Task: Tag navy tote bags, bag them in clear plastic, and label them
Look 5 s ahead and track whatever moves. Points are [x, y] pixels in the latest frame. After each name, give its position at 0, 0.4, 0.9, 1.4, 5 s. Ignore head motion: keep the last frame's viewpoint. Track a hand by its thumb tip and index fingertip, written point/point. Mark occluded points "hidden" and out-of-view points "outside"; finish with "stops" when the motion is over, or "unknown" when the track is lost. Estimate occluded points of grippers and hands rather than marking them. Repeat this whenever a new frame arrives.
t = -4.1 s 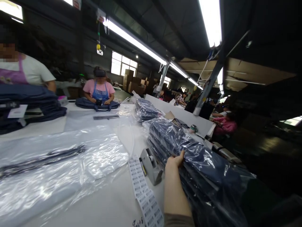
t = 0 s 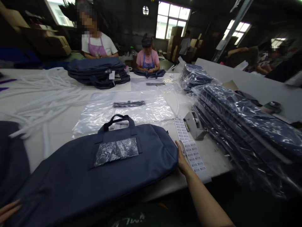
navy tote bag: [101, 167] [124, 179] [119, 167] [130, 164] [138, 128]
right hand: [169, 157]/[174, 143] [182, 163]/[184, 158] unknown

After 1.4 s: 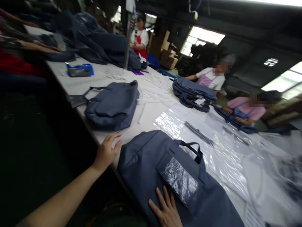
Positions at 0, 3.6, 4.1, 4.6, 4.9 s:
navy tote bag: [175, 183] [216, 170] stops
black hang tag with white barcode side: hidden [206, 157] [203, 154] [200, 152] [195, 148]
left hand: [128, 142]/[129, 137] [212, 153]/[209, 159] unknown
right hand: [150, 223]/[146, 198] [207, 158]/[204, 154] unknown

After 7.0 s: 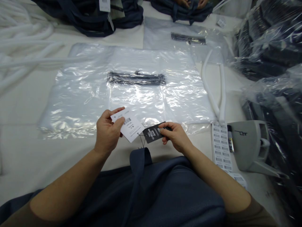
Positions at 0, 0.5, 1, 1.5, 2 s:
black hang tag with white barcode side: [128, 124] [129, 130] [134, 132] [131, 124] [145, 117]
small black hang tag with white text: [155, 132] [157, 132] [160, 131] [160, 128] [151, 131]
left hand: [127, 117]/[119, 118] [119, 122]/[121, 127] [124, 128]/[125, 125] [123, 120]/[122, 110] [145, 107]/[152, 101]
right hand: [159, 131]/[159, 127] [161, 129]/[162, 126] [163, 128]/[163, 125] [165, 126]/[170, 116] [151, 105]/[146, 103]

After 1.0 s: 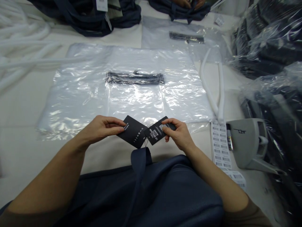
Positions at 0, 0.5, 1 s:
black hang tag with white barcode side: [133, 132] [130, 124] [144, 117]
small black hang tag with white text: [159, 131] [159, 128] [150, 130]
left hand: [123, 128]/[124, 125] [122, 120]/[121, 110] [144, 106]/[150, 101]
right hand: [162, 127]/[162, 124] [164, 126]/[169, 115] [150, 105]/[145, 102]

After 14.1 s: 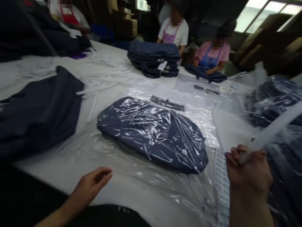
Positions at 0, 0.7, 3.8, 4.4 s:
white foam strip: [276, 128] [45, 186] hidden hidden
right hand: [247, 147]/[245, 148] [141, 194]/[136, 189] unknown

